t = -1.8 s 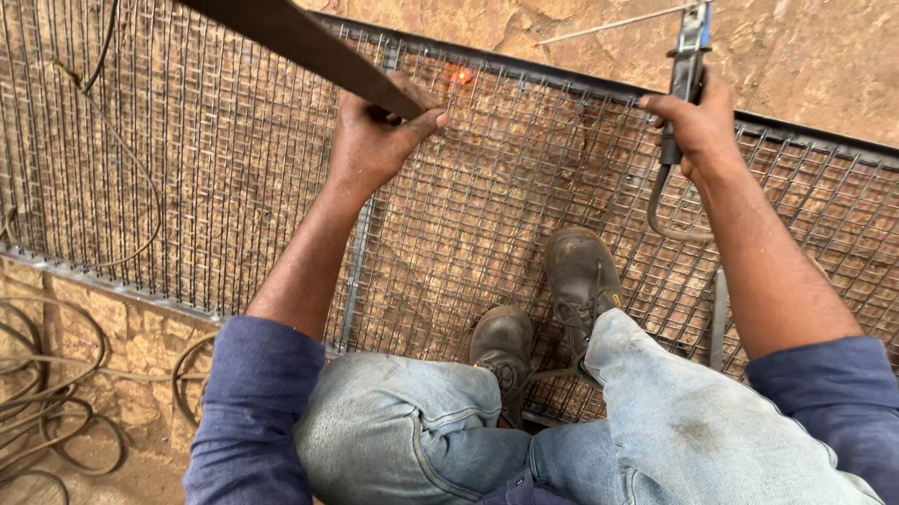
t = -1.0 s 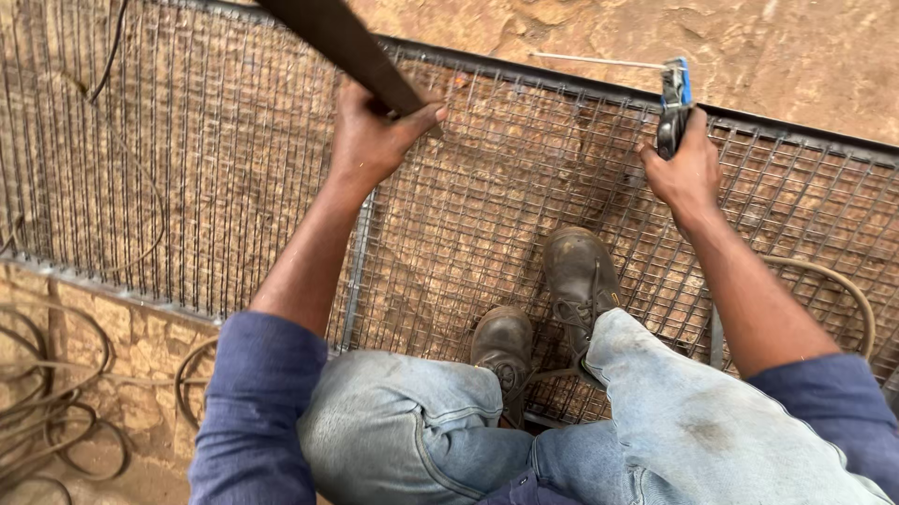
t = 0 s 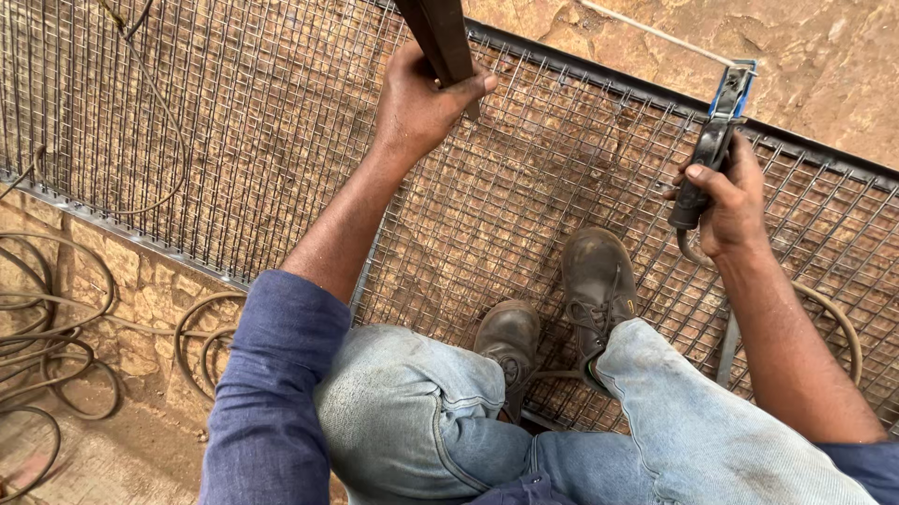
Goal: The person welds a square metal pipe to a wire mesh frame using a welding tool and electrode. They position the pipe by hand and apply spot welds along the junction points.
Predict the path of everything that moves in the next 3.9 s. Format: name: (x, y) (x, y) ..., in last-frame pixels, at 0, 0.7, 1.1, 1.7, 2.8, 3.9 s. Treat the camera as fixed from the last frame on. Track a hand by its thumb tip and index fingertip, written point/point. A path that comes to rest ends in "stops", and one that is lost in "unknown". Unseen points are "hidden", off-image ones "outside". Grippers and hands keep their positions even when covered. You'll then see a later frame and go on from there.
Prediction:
dark square metal pipe: (441, 39) (434, 25) (376, 12) (378, 26) (391, 29) (398, 31)
blue and black welding electrode holder with rod: (715, 137) (702, 136) (695, 140) (667, 125) (563, 120) (549, 152)
left hand: (492, 80)/(473, 79) (489, 79)/(474, 80) (439, 36)/(418, 42) (435, 56)/(415, 57) (428, 66)/(417, 71) (434, 63)/(419, 62)
right hand: (691, 173)/(709, 131) (672, 179)/(696, 130) (669, 182)/(693, 130) (639, 178)/(671, 110) (563, 178)/(590, 105) (567, 195)/(567, 132)

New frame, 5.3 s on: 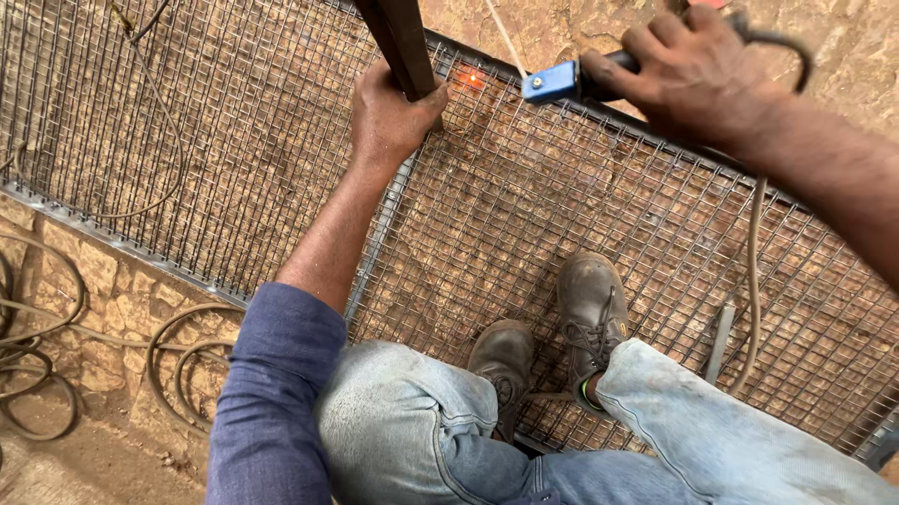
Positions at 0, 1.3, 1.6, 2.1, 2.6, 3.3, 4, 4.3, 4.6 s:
dark square metal pipe: (402, 45) (384, 54) (325, 63) (340, 59) (329, 55) (324, 49) (334, 48) stops
blue and black welding electrode holder with rod: (587, 79) (582, 123) (582, 120) (565, 103) (504, 115) (496, 118) (499, 123) (508, 128) (511, 128)
left hand: (442, 86)/(432, 89) (434, 61)/(394, 39) (349, 18)/(332, 23) (366, 29)/(351, 27) (375, 37)/(354, 34) (374, 41)/(355, 24) (383, 41)/(356, 30) stops
right hand: (631, 84)/(592, 61) (618, 122)/(582, 105) (614, 122)/(581, 102) (602, 121)/(566, 77) (543, 141)/(507, 94) (532, 140)/(498, 97) (531, 129)/(495, 102) (541, 133)/(503, 109) (543, 135)/(508, 107)

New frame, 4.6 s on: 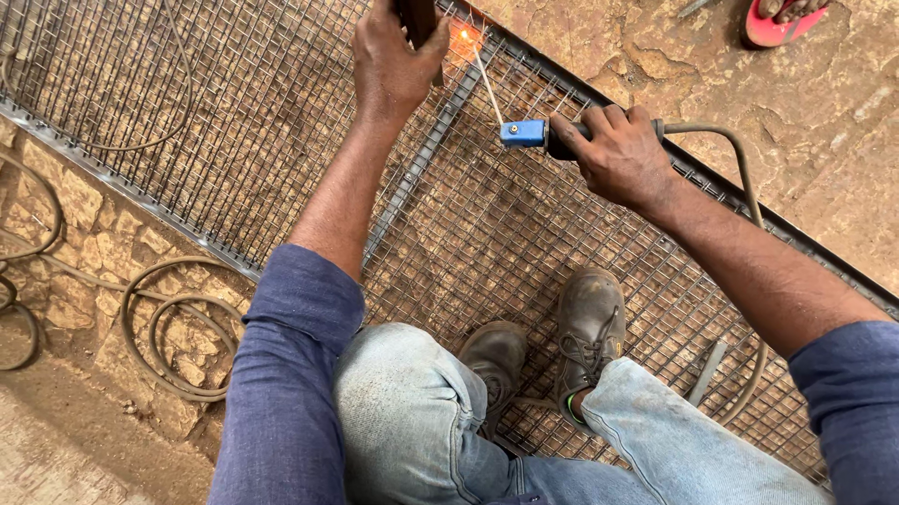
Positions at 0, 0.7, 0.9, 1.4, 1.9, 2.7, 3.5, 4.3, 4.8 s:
dark square metal pipe: (419, 21) (461, 71) (461, 71) (461, 71) (461, 71) (557, 24) outside outside outside
blue and black welding electrode holder with rod: (553, 136) (615, 102) (641, 55) (669, 4) (838, 59) (715, 249) (675, 67) (556, 133) (522, 142)
left hand: (442, 20)/(421, 8) (414, 137)/(411, 107) (412, 263)/(409, 229) (556, 415)/(553, 375) (673, 399)/(656, 368) (578, 105)/(558, 81) outside outside outside
right hand: (583, 149)/(555, 115) (640, 139)/(629, 79) (641, 117)/(654, 36) outside (852, 47)/(826, 36) (685, 248)/(688, 250) (615, 122)/(667, 60) (532, 178)/(581, 124) (512, 179)/(540, 136)

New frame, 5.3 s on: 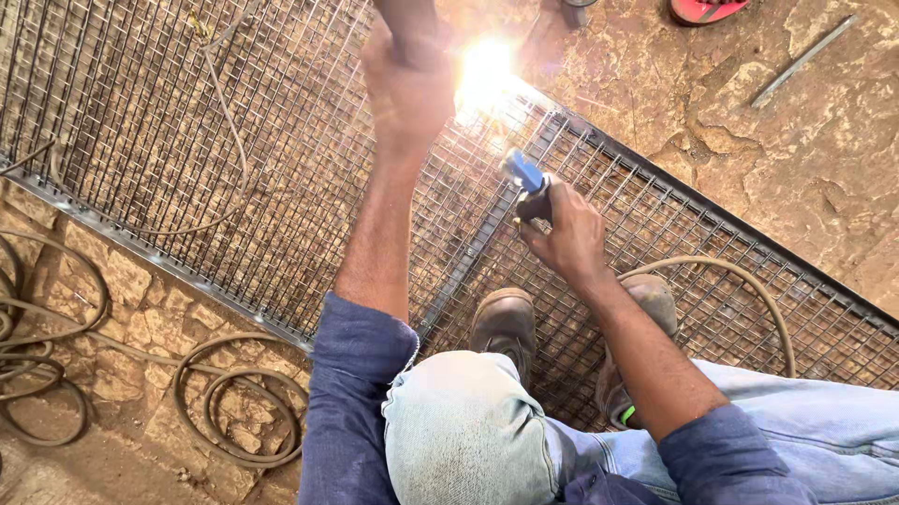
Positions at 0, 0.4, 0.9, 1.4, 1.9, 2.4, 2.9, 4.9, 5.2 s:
dark square metal pipe: (413, 28) (420, 29) (423, 29) (428, 31) (429, 30) (430, 33) (434, 35) outside outside
blue and black welding electrode holder with rod: (531, 188) (519, 201) (519, 201) (517, 198) (534, 195) (556, 188) (555, 189) (492, 124) (479, 144)
left hand: (484, 41)/(449, 55) (494, 48)/(460, 64) (497, 38)/(471, 51) (500, 40)/(471, 54) (503, 50)/(471, 59) (501, 50)/(471, 64) (503, 53)/(469, 68) outside outside
right hand: (523, 224)/(546, 183) (515, 233)/(537, 185) (510, 234)/(533, 203) (510, 235)/(535, 188) (518, 228)/(551, 181) (528, 221)/(578, 174) (523, 222)/(571, 176) (487, 174)/(507, 112) (484, 175)/(496, 123)

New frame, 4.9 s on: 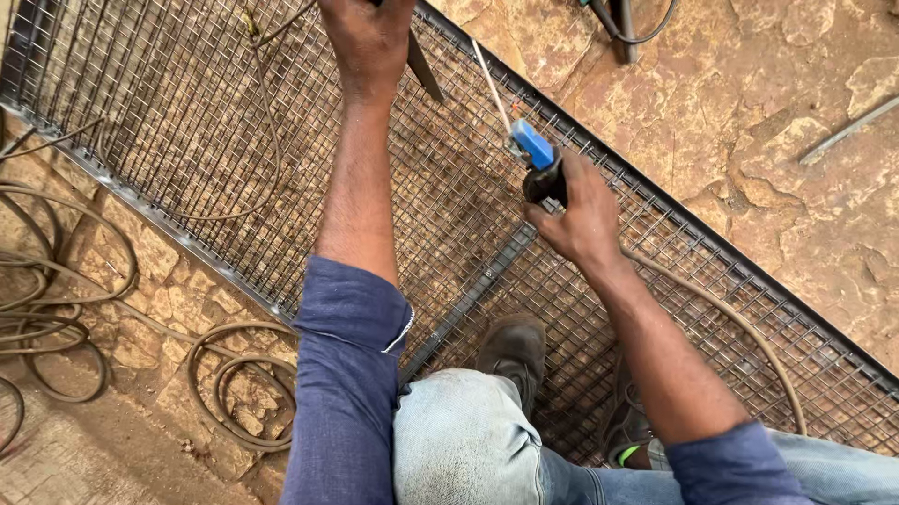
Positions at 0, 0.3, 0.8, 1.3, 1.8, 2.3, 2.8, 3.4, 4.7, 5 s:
dark square metal pipe: (400, 31) (408, 31) (404, 27) (404, 31) (398, 26) (396, 15) (401, 17) (383, 5) (304, 6) (296, 9)
blue and black welding electrode holder with rod: (541, 164) (525, 180) (524, 175) (526, 175) (526, 183) (533, 188) (573, 196) (579, 197) (476, 143) (468, 151)
left hand: outside (423, 1)/(414, 1) outside/(422, 32) outside/(421, 39) (431, 4)/(412, 16) outside outside outside outside outside
right hand: (529, 211)/(559, 154) (525, 212)/(545, 163) (528, 210)/(543, 160) (531, 210)/(544, 159) (530, 208)/(539, 162) (536, 218)/(545, 167) (564, 225)/(593, 178) (568, 227)/(600, 179) (481, 167)/(484, 123) (481, 176)/(479, 132)

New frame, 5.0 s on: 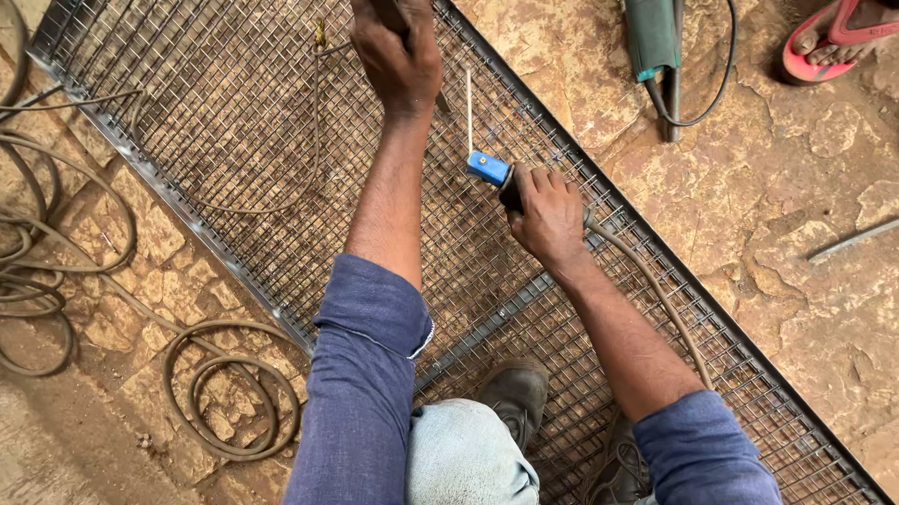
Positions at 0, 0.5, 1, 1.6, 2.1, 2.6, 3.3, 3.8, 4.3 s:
dark square metal pipe: (393, 22) (390, 17) (392, 17) (391, 0) (415, 34) (433, 95) hidden hidden (381, 90)
blue and black welding electrode holder with rod: (508, 182) (511, 179) (513, 184) (511, 190) (594, 204) (815, 326) (737, 349) (479, 355) (393, 327)
left hand: outside outside outside/(410, 13) outside/(410, 3) outside/(414, 24) (458, 59)/(415, 27) (369, 241)/(340, 219) (260, 125)/(224, 105) unknown
right hand: (516, 207)/(522, 166) (516, 209)/(527, 162) (522, 210)/(530, 164) (520, 213)/(524, 169) (589, 228)/(600, 212) (774, 345)/(817, 301) (723, 393)/(752, 337) (504, 400)/(498, 332) (435, 357)/(400, 300)

